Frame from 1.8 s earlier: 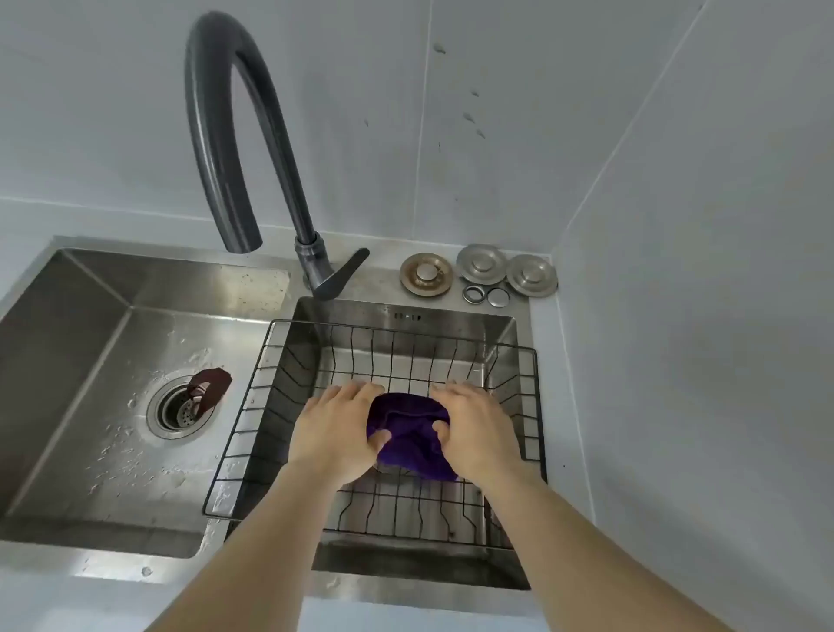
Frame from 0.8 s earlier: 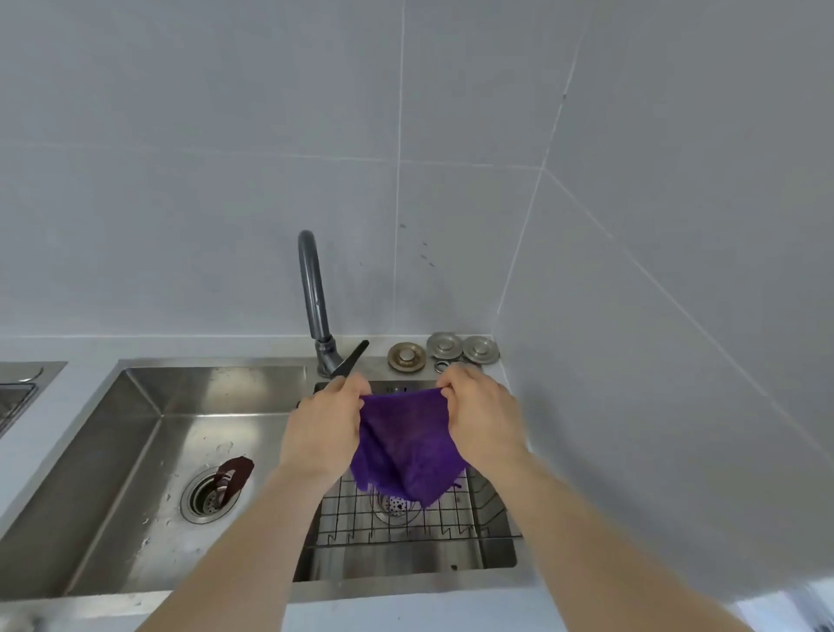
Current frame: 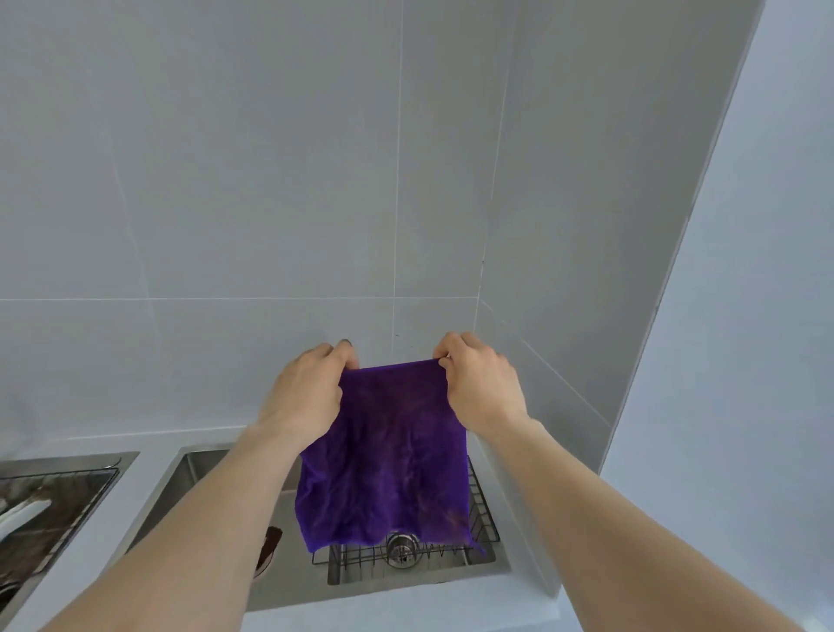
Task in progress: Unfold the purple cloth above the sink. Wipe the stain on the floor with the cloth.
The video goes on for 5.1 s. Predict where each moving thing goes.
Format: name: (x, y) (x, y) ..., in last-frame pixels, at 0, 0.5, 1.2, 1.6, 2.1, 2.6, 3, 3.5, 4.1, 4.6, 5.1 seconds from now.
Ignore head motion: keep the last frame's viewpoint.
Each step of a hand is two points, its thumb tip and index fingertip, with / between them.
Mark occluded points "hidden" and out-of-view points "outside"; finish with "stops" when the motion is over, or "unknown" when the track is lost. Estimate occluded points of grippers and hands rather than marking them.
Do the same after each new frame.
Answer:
purple cloth: (388, 456) (414, 495) outside outside outside outside outside outside outside outside outside
left hand: (318, 384)/(350, 368) (315, 418)/(344, 408) (413, 616)/(434, 605) outside outside outside outside outside outside outside outside
right hand: (458, 362)/(442, 356) (503, 394)/(483, 386) (643, 581)/(621, 577) outside outside outside outside outside outside outside outside

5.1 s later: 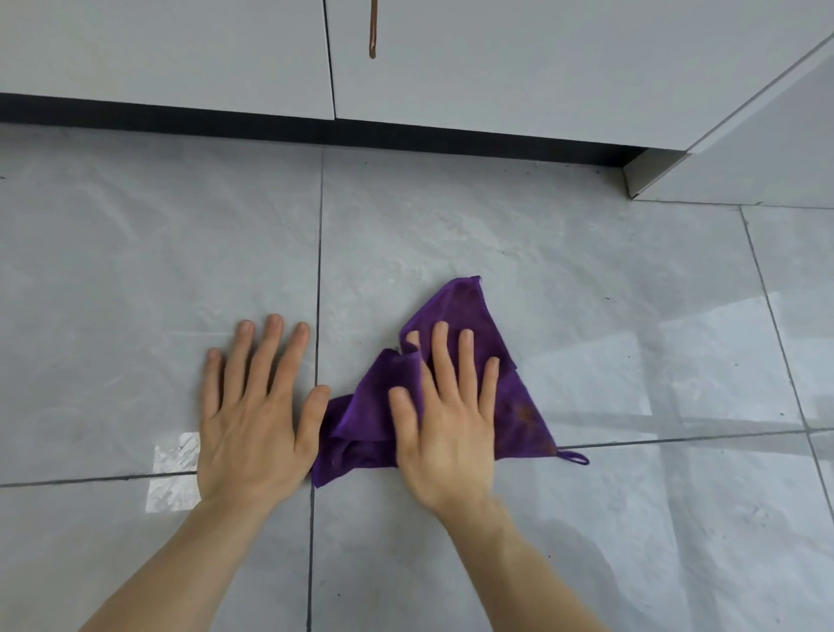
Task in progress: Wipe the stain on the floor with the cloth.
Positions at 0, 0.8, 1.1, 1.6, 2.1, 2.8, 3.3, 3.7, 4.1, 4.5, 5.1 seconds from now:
purple cloth: (440, 391) (453, 355) (389, 319) (446, 479) (448, 322) (431, 429) (477, 534) (443, 461) (505, 351) (474, 445) (467, 515)
left hand: (315, 386)/(292, 329) (319, 387)/(293, 330) (317, 382)/(284, 341) (320, 389)/(284, 328) (305, 382)/(276, 326) (317, 385)/(282, 327) (321, 388)/(283, 328) (329, 392)/(284, 326) (336, 395)/(283, 326) (339, 396)/(286, 325) (415, 498)/(401, 399)
right hand: (403, 385)/(419, 336) (423, 339)/(454, 298) (319, 340)/(339, 282) (381, 517)/(411, 438) (390, 317)/(432, 274) (384, 466)/(391, 402) (415, 543)/(439, 480) (382, 473)/(415, 412) (452, 348)/(487, 304) (406, 455)/(440, 402) (427, 578)/(470, 475)

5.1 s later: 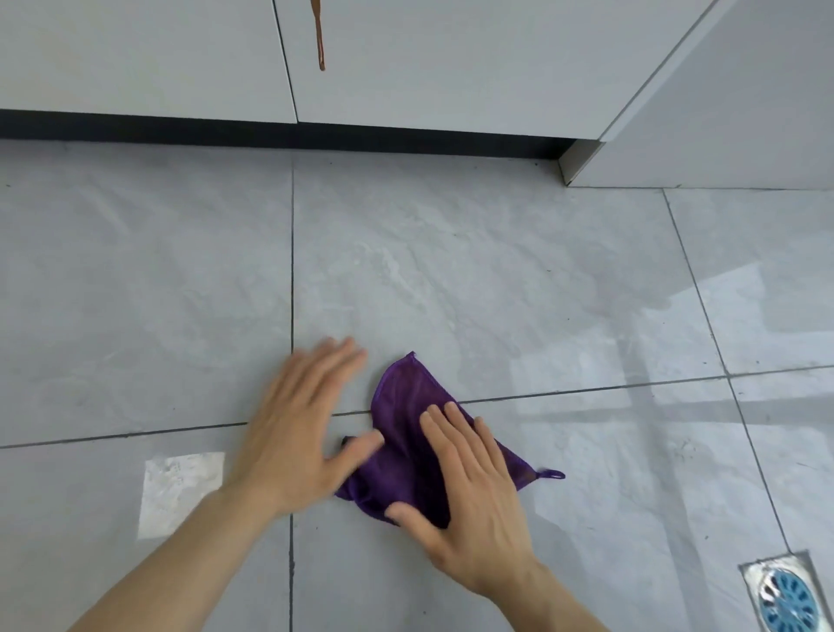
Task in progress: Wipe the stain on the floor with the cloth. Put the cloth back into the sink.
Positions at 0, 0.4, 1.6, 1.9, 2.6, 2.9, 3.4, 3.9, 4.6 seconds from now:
purple cloth: (424, 447) (426, 464) (562, 372) hidden hidden hidden hidden hidden hidden
left hand: (377, 430)/(363, 352) (397, 545)/(411, 466) (434, 410)/(514, 351) unknown
right hand: (390, 498)/(426, 415) (424, 523)/(431, 451) (648, 393)/(621, 339) unknown

